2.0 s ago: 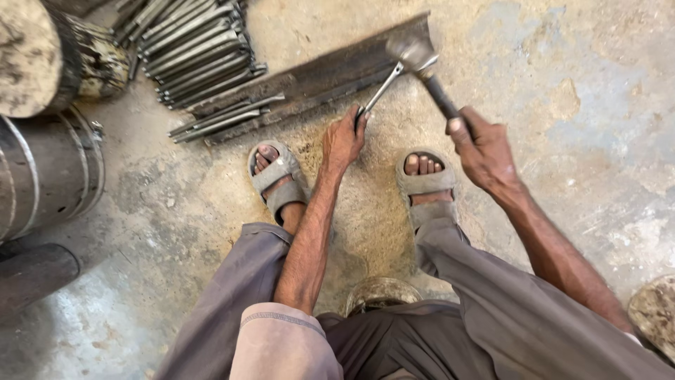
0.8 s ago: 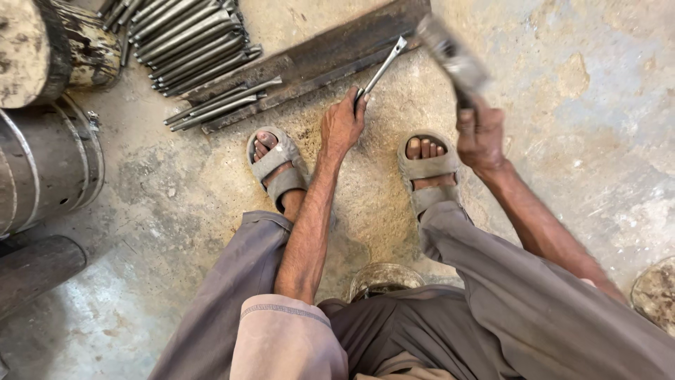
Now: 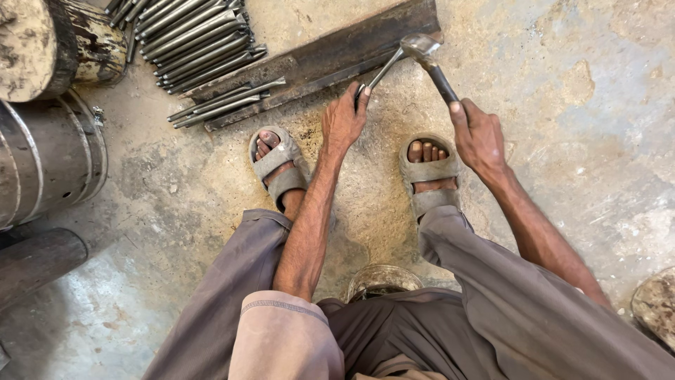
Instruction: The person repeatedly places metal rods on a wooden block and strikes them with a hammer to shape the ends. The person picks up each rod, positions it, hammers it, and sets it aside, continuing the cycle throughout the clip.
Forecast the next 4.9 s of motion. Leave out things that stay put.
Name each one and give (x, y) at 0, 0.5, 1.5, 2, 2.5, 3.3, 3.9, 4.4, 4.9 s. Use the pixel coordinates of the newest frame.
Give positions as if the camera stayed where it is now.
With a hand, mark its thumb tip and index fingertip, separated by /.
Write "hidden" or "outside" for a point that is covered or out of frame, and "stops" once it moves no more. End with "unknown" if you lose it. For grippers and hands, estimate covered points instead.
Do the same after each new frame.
hammer with dark handle: (438, 76) (501, 78) (463, 84) (476, 116) (465, 114) (459, 114) stops
steel rod with flattened end: (380, 75) (382, 71) (394, 65) (455, 55) (563, 46) outside stops
left hand: (366, 92)/(362, 95) (367, 91)/(359, 91) (375, 90)/(374, 101) (399, 91)/(404, 115) (548, 48)/(540, 50) (199, 24)/(181, 10) (358, 44)/(357, 42) (362, 41)/(366, 32) (378, 50)/(365, 29)
right hand: (454, 103)/(455, 122) (472, 101)/(465, 102) (478, 115)/(469, 137) (478, 147)/(483, 156) (464, 155)/(473, 150) (457, 149)/(470, 150) stops

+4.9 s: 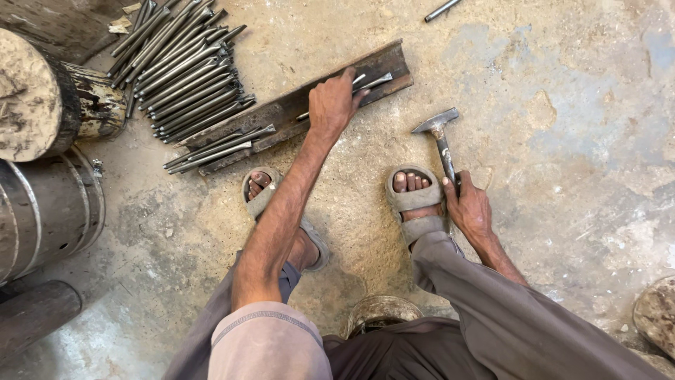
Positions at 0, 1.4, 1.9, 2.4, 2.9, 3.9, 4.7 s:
hammer with dark handle: (444, 150) (446, 150) (447, 150) (461, 138) (470, 46) (417, 65) (428, 62)
short steel punch: (356, 80) (376, 58) (377, 56) (385, 59) stops
left hand: (365, 94)/(352, 77) (376, 67)/(364, 44) (376, 68)/(366, 43) (386, 68)/(380, 43) (384, 68)/(380, 36) (381, 69)/(380, 35) (378, 66)/(383, 37)
right hand: (445, 180)/(457, 181) (450, 182)/(461, 181) (451, 181)/(462, 182) (470, 163)/(466, 178) (478, 58)/(473, 97) (442, 69)/(451, 101) (453, 82)/(458, 110)

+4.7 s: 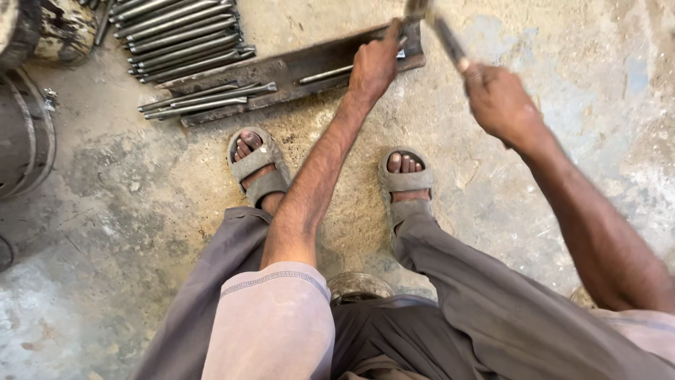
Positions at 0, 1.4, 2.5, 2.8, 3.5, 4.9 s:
hammer with dark handle: (449, 44) (463, 27) (490, 113) (488, 135) (468, 132) (470, 91)
short steel punch: (401, 34) (398, 38) (386, 41) (424, 80) (389, 40) (401, 53)
left hand: (390, 41)/(400, 12) (391, 45)/(396, 7) (389, 48)/(375, 24) (423, 84)/(420, 72) (392, 45)/(384, 29) (386, 52)/(399, 32)
right hand: (471, 69)/(468, 99) (465, 52)/(470, 87) (500, 133)/(481, 161) (496, 153)/(476, 178) (479, 152)/(463, 179) (467, 121)/(452, 132)

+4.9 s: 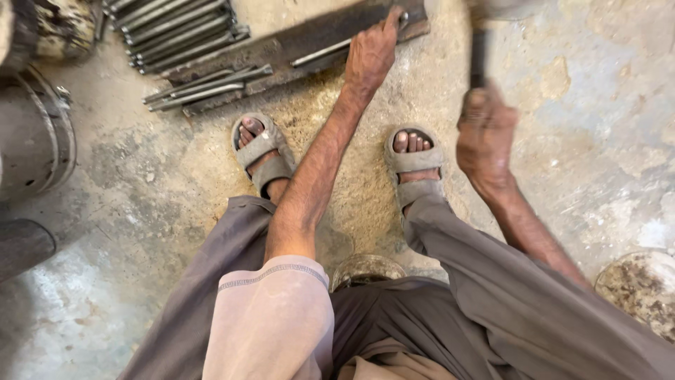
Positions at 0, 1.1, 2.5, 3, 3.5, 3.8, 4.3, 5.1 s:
hammer with dark handle: (479, 55) (465, 97) (421, 68) (423, 73) (436, 66) (435, 72) (451, 73) (455, 108)
steel rod with flattened end: (348, 42) (350, 47) (368, 66) (367, 68) (371, 61) (368, 62) (367, 66) (396, 54)
short steel punch: (403, 17) hidden (476, 76) stops
left hand: (388, 18)/outside (345, 52)/(332, 32) (356, 83)/(355, 84) (356, 81)/(354, 79) (357, 84)/(356, 86) (360, 86)/(348, 80) (358, 89)/(350, 77) (387, 84)/(389, 104)
right hand: (475, 90)/(460, 102) (474, 124)/(457, 149) (434, 92)/(436, 113) (440, 96)/(444, 110) (452, 90)/(450, 107) (451, 96)/(454, 112) (462, 95)/(451, 106) (464, 134)/(472, 142)

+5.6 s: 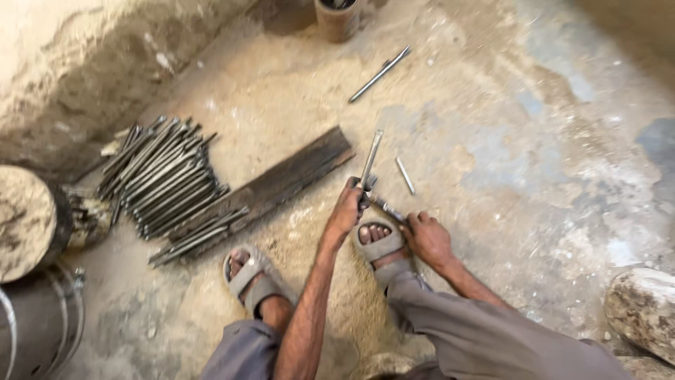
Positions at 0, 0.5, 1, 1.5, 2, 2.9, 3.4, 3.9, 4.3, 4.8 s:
hammer with dark handle: (388, 210) (393, 210) (382, 214) (370, 215) (367, 217) (377, 209) (387, 222) (387, 222) (387, 222) (382, 211)
steel rod with flattened end: (369, 166) (392, 96) (354, 101) stops
steel rod with flattened end: hidden hidden hidden hidden (154, 161) (305, 173) (301, 174) stops
short steel punch: (405, 175) (405, 175) (405, 175) (405, 175) (405, 175) (405, 175) (402, 175) (403, 174) (372, 180) (324, 159)
left hand: (361, 187)/(367, 189) (388, 120)/(372, 99) (216, 187)/(189, 190) (178, 195)/(175, 180) (168, 161)/(169, 147) (305, 183)/(306, 163) (294, 182)/(304, 165) (296, 178)/(304, 163) (373, 191)/(376, 184) (324, 166)/(317, 158)
right hand: (402, 229)/(411, 222) (402, 231)/(410, 223) (401, 229)/(407, 219) (405, 228)/(408, 213) (401, 225)/(403, 210) (405, 237)/(408, 222) (400, 191)/(413, 185) (402, 185)/(415, 181) (379, 195)/(382, 190) (397, 214)/(407, 204)

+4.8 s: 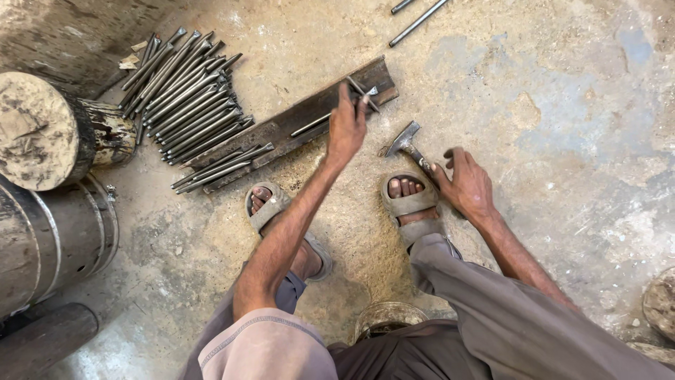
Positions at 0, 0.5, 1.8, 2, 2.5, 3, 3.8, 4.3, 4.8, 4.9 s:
hammer with dark handle: (424, 164) (421, 164) (434, 151) (436, 140) (384, 91) (399, 82) (391, 81) (393, 85) (383, 82) (391, 82)
short steel punch: (363, 94) (361, 84) (366, 81) (366, 79) (368, 77) stops
left hand: (361, 102)/(355, 92) (364, 91)/(350, 75) (362, 97)/(354, 66) (361, 96)/(356, 64) (364, 92)/(362, 60) (363, 89)/(362, 55) (363, 90)/(365, 55) (364, 91)/(364, 57) stops
right hand: (436, 166)/(449, 157) (444, 200)/(450, 182) (452, 176)/(449, 182) (455, 167)/(453, 176) (428, 106)/(439, 121) (448, 101)/(462, 118) (438, 100)/(450, 115) (441, 101)/(447, 119) (438, 97)/(448, 114) (445, 82)/(440, 82)

